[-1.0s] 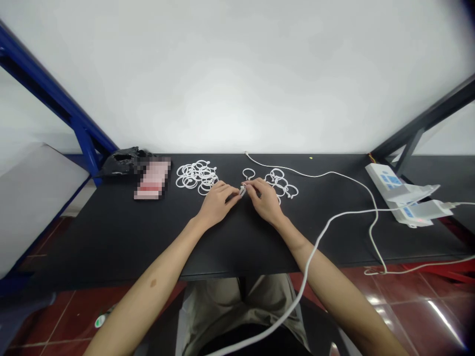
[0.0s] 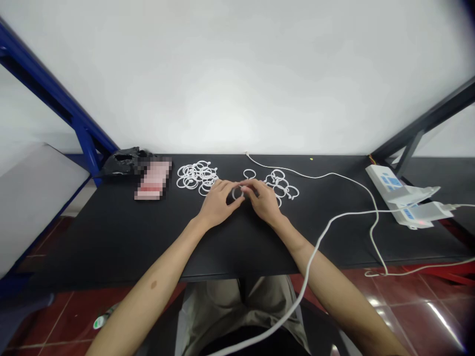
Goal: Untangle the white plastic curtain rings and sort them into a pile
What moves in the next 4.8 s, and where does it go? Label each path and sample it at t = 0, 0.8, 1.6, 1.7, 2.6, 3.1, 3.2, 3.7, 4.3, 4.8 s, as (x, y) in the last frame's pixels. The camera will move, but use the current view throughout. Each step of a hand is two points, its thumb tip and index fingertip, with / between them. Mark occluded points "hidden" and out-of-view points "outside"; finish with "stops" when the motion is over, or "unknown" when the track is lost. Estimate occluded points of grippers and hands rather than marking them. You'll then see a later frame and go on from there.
white curtain ring: (249, 174) (239, 190) hidden hidden hidden hidden hidden hidden hidden hidden
left hand: (241, 196)/(240, 185) (237, 197)/(240, 180) (234, 186)/(238, 182) (238, 190)/(240, 181) (246, 202)/(244, 191) (215, 183)/(212, 168) (219, 184)/(217, 170) (232, 190)/(234, 186) (234, 195)/(235, 190) (245, 198)/(244, 185)
right hand: (243, 187)/(240, 183) (248, 193)/(237, 185) (241, 192)/(240, 191) (242, 190)/(242, 192) (244, 188)/(244, 190) (259, 187)/(268, 182) (262, 187)/(267, 184) (259, 187)/(256, 186) (270, 179)/(264, 180) (259, 182)/(253, 181)

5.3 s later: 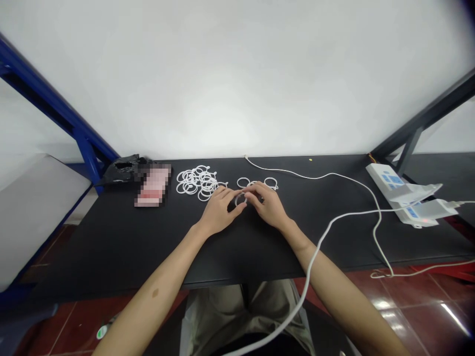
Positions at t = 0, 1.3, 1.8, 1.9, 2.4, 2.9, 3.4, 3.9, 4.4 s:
white curtain ring: hidden (247, 186) (243, 192) (243, 192) (241, 199) (242, 195) (237, 191) (232, 187) hidden
left hand: (245, 203)/(244, 193) (233, 195)/(235, 182) (237, 196)/(240, 185) (236, 195)/(239, 185) (235, 193)/(238, 194) (232, 192)/(233, 193) (228, 188)/(228, 192) (237, 194)/(231, 198) (245, 205)/(240, 191)
right hand: (246, 193)/(242, 193) (251, 188)/(249, 188) (250, 188)/(247, 189) (249, 189)/(246, 190) (247, 199)/(240, 187) (240, 204)/(244, 202) (245, 196)/(244, 200) (255, 188)/(257, 190) (244, 195)/(243, 188)

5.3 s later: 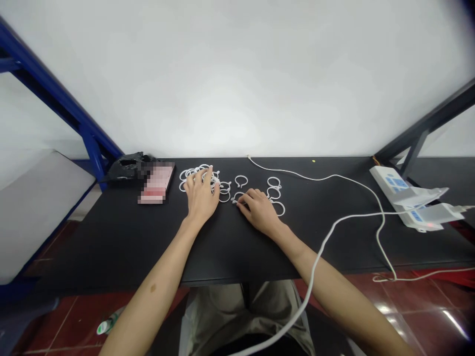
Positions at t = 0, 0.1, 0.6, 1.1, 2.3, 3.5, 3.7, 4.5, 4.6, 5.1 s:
white curtain ring: (241, 180) (241, 180) (241, 180) (241, 180) (238, 196) hidden hidden hidden hidden hidden
white curtain ring: (273, 193) (273, 193) (273, 193) (273, 193) (273, 193) (249, 191) (245, 195) (244, 202) (244, 203) (230, 199)
left hand: (217, 183)/(214, 168) (223, 186)/(223, 171) (244, 201)/(245, 187) (244, 200)/(245, 187) (245, 204)/(242, 189) (236, 194)/(240, 179) (243, 201)/(246, 186) (250, 209)/(244, 198) (250, 209)/(244, 199) (225, 188)/(217, 173)
right hand: (238, 203)/(238, 204) (241, 198)/(241, 200) (244, 196)/(245, 189) (246, 190)/(245, 186) (244, 198)/(242, 194) (251, 196)/(252, 196) (249, 200)/(247, 202) (246, 196)/(247, 202) (246, 196)/(247, 202) (276, 186)/(277, 185)

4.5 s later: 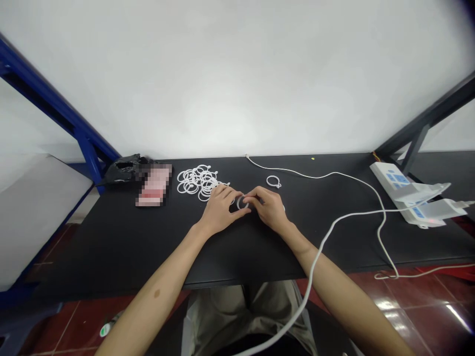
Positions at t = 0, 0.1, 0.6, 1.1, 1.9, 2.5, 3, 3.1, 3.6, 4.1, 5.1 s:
white curtain ring: (243, 203) (243, 203) (228, 199) hidden hidden hidden hidden hidden hidden hidden hidden
white curtain ring: (273, 181) (273, 181) (276, 178) (239, 196) (242, 202) hidden hidden hidden hidden hidden hidden
white curtain ring: (276, 208) (276, 208) (276, 208) hidden hidden (276, 211) (247, 209) (242, 208) (241, 200) (251, 199) (247, 203)
left hand: (249, 209)/(243, 198) (249, 209)/(243, 199) (224, 189)/(215, 173) (242, 203)/(240, 184) (247, 207)/(246, 194) (228, 190)/(227, 174) (247, 204)/(246, 195) (244, 202)/(243, 198) (235, 193)/(235, 194) (244, 201)/(243, 202) (250, 205)/(248, 193)
right hand: (244, 196)/(245, 202) (244, 196)/(245, 202) (275, 185)/(276, 184) (249, 198)/(240, 195) (246, 196)/(245, 199) (278, 209)/(281, 200) (248, 193)/(251, 197) (243, 193)/(247, 197) (249, 196)/(249, 203) (254, 191)/(249, 191) (252, 194)/(250, 190)

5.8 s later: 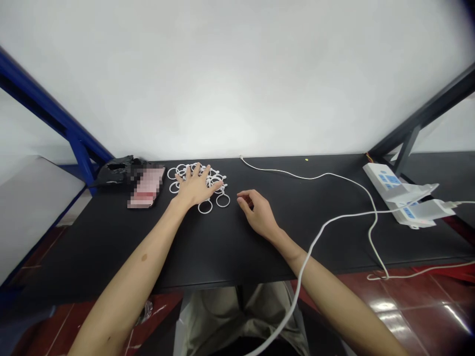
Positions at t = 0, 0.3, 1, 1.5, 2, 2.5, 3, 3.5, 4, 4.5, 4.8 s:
left hand: (222, 181)/(209, 165) (226, 187)/(212, 166) (209, 194)/(198, 172) (207, 195)/(198, 176) (205, 189)/(197, 173) unknown
right hand: (240, 199)/(238, 197) (239, 199)/(238, 197) (234, 205)/(234, 196) (214, 200)/(219, 181) (212, 198)/(220, 177) (211, 202)/(224, 176) (214, 198)/(225, 178) (216, 196)/(225, 181) stops

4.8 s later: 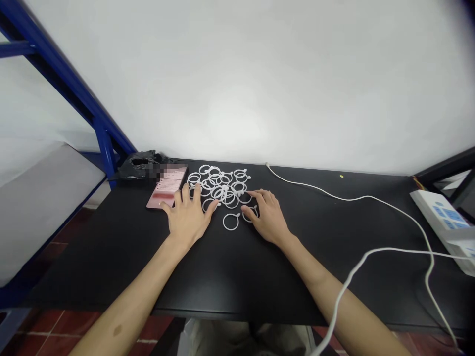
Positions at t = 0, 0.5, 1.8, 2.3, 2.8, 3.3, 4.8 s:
white curtain ring: (231, 222) (231, 222) (231, 222) (232, 223) (254, 241) (255, 225) (262, 225)
left hand: (215, 199)/(199, 183) (216, 200)/(200, 184) (216, 202)/(213, 196) (241, 228)/(234, 215) (256, 214)/(260, 210) (257, 201)/(261, 199) (263, 202)/(265, 195)
right hand: (243, 206)/(248, 193) (243, 206)/(247, 193) (248, 202)/(247, 192) (265, 197)/(258, 197) (259, 235)/(258, 229) (257, 241)/(260, 235) (264, 239)/(262, 231)

